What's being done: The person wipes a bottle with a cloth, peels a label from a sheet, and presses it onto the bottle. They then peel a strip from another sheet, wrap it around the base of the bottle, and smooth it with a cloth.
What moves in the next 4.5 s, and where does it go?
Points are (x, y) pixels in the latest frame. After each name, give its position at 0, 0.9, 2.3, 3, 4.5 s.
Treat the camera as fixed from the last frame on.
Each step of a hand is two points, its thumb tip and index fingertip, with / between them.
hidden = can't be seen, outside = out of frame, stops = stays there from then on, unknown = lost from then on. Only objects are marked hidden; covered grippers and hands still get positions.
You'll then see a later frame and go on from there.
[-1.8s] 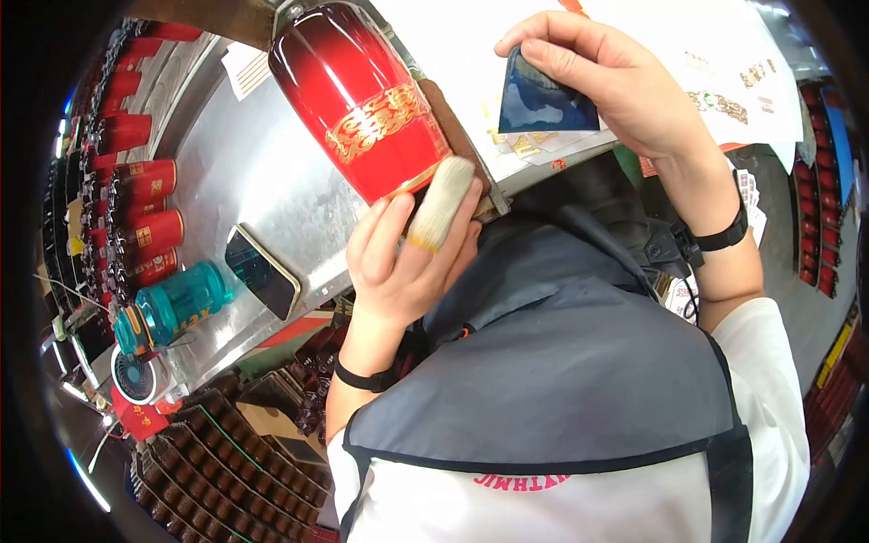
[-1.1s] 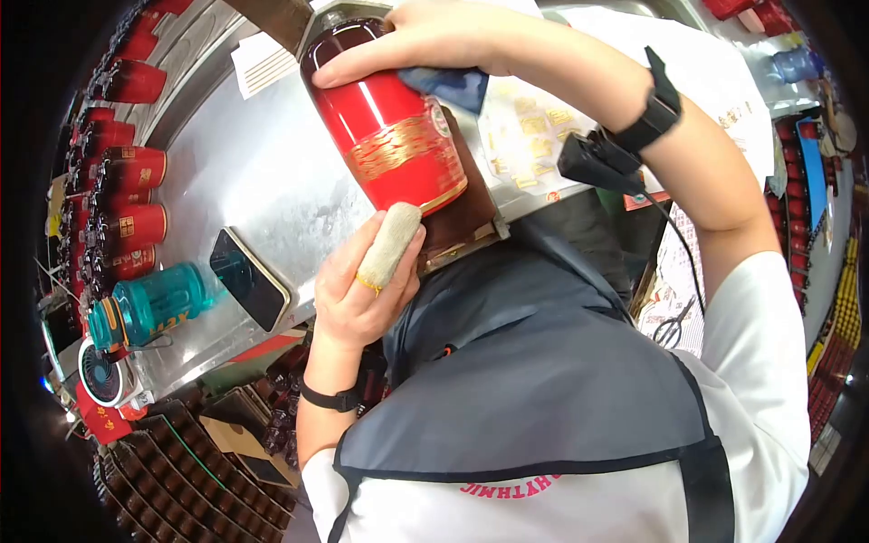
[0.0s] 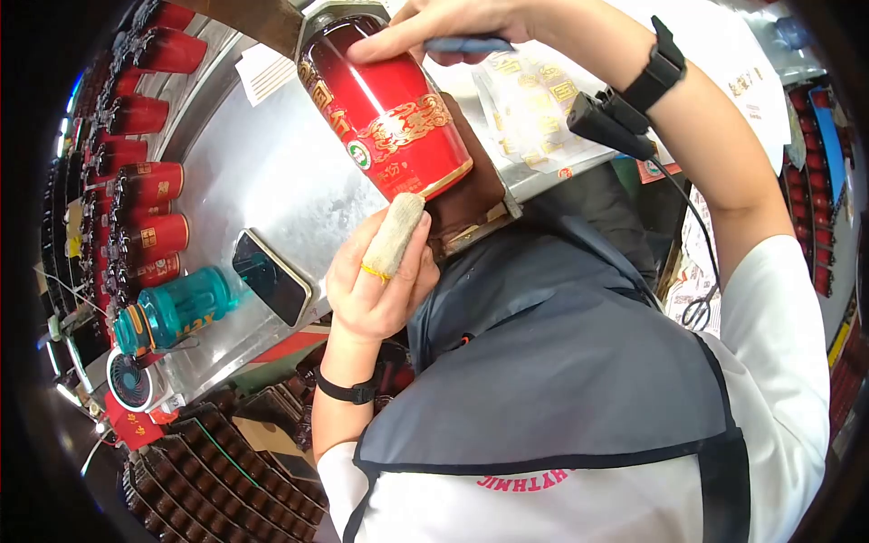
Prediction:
red and black glass bottle: (383, 106) (383, 106) (372, 94) (370, 95) (360, 114)
blue rubber squeegee: (468, 46) (447, 100) (469, 89) outside (580, 47)
left hand: (413, 243)/(423, 217) (419, 238)/(420, 217) (462, 205)/(487, 177) (456, 211)/(464, 165) (443, 196)/(312, 127)
right hand: (374, 70)/(397, 64) (334, 102)/(380, 63) (352, 91)/(375, 65) outside outside

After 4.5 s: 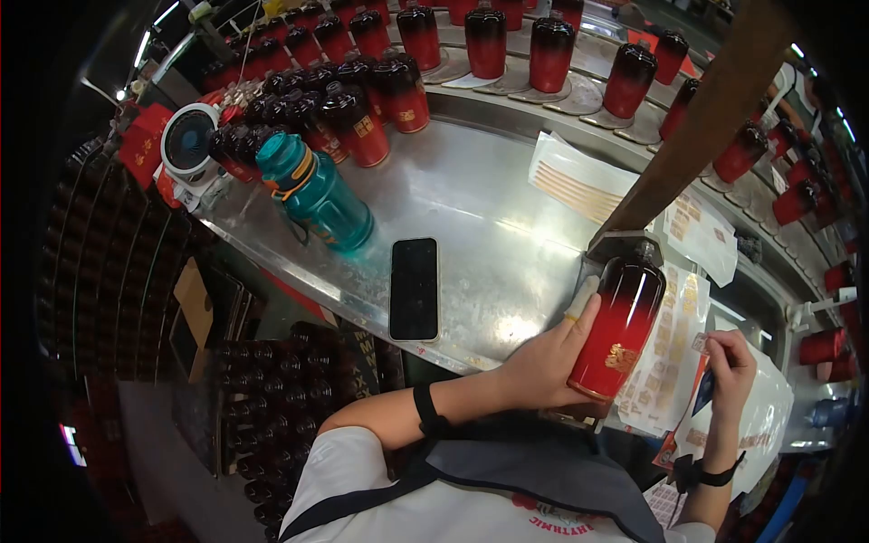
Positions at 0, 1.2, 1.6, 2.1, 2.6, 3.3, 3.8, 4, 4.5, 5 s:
blue rubber squeegee: (705, 387) (667, 381) (643, 372) (649, 382) (647, 378) (652, 374) (651, 371) (649, 374) stops
square gold character label: (701, 342) (654, 328) (641, 313) (635, 311) stops
left hand: (600, 401)/(593, 297) (622, 389)/(596, 265) (628, 322)/(604, 257) (636, 310)/(611, 257) (634, 300)/(607, 252) (638, 309)/(614, 256) (637, 296)/(619, 257) (634, 300)/(616, 257) (636, 310)/(620, 256) (628, 302)/(617, 258)
right hand: (711, 343)/(709, 339) (664, 323)/(667, 324) (645, 321)/(653, 313) (646, 324)/(661, 288) (644, 322)/(655, 286) (649, 314)/(651, 285) (650, 308)/(651, 284) (648, 312)/(650, 286) stops

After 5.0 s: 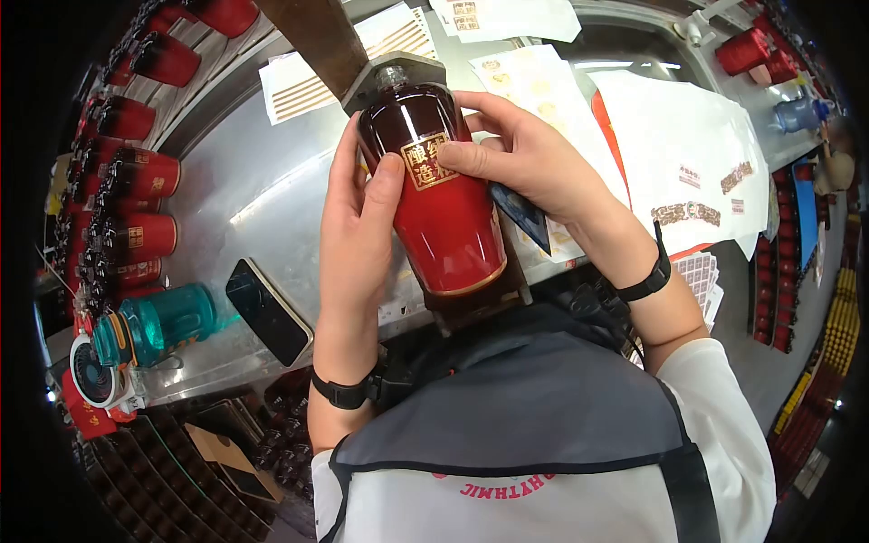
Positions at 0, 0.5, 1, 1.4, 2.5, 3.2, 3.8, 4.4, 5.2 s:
blue rubber squeegee: (520, 216) (521, 213) (516, 216) (493, 224) (495, 224) (493, 223) (520, 193) (507, 192) (506, 180)
left hand: (400, 160)/(367, 119) (386, 157)/(366, 118) (416, 167)/(366, 118) (417, 168)/(366, 117) unknown
right hand: (441, 154)/(438, 107) (454, 136)/(443, 105) (509, 213)/(507, 178) (481, 219)/(492, 187) (484, 221)/(498, 190) (482, 218)/(498, 187) (497, 153)/(498, 144) (451, 160)/(469, 121) (436, 150)/(443, 97)

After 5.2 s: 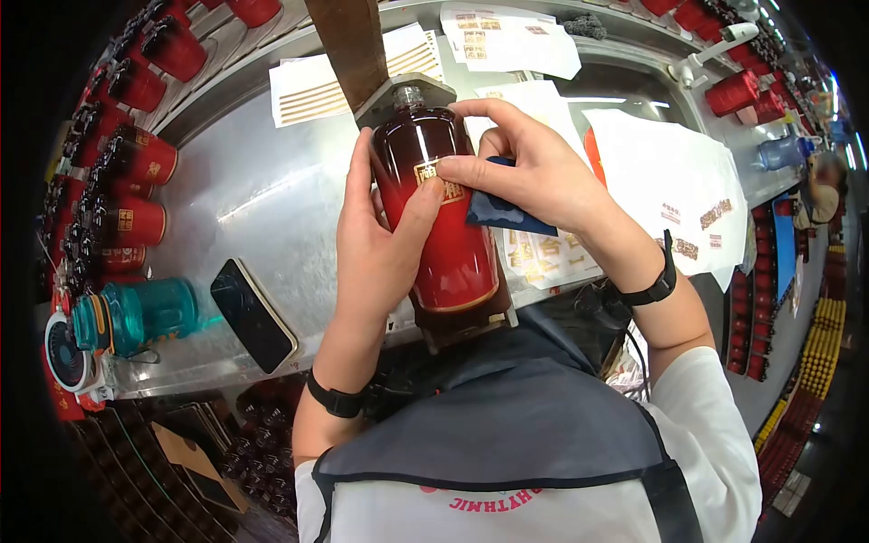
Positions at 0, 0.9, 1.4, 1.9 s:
blue rubber squeegee: (506, 206) (513, 201) (521, 165) (488, 109)
left hand: (433, 182)/(376, 134) (421, 179)/(373, 135) (424, 178)/(376, 136) (402, 173)/(368, 135)
right hand: (447, 173)/(454, 122) (456, 176)/(450, 122) (471, 115)/(469, 96) (486, 132)/(480, 103)

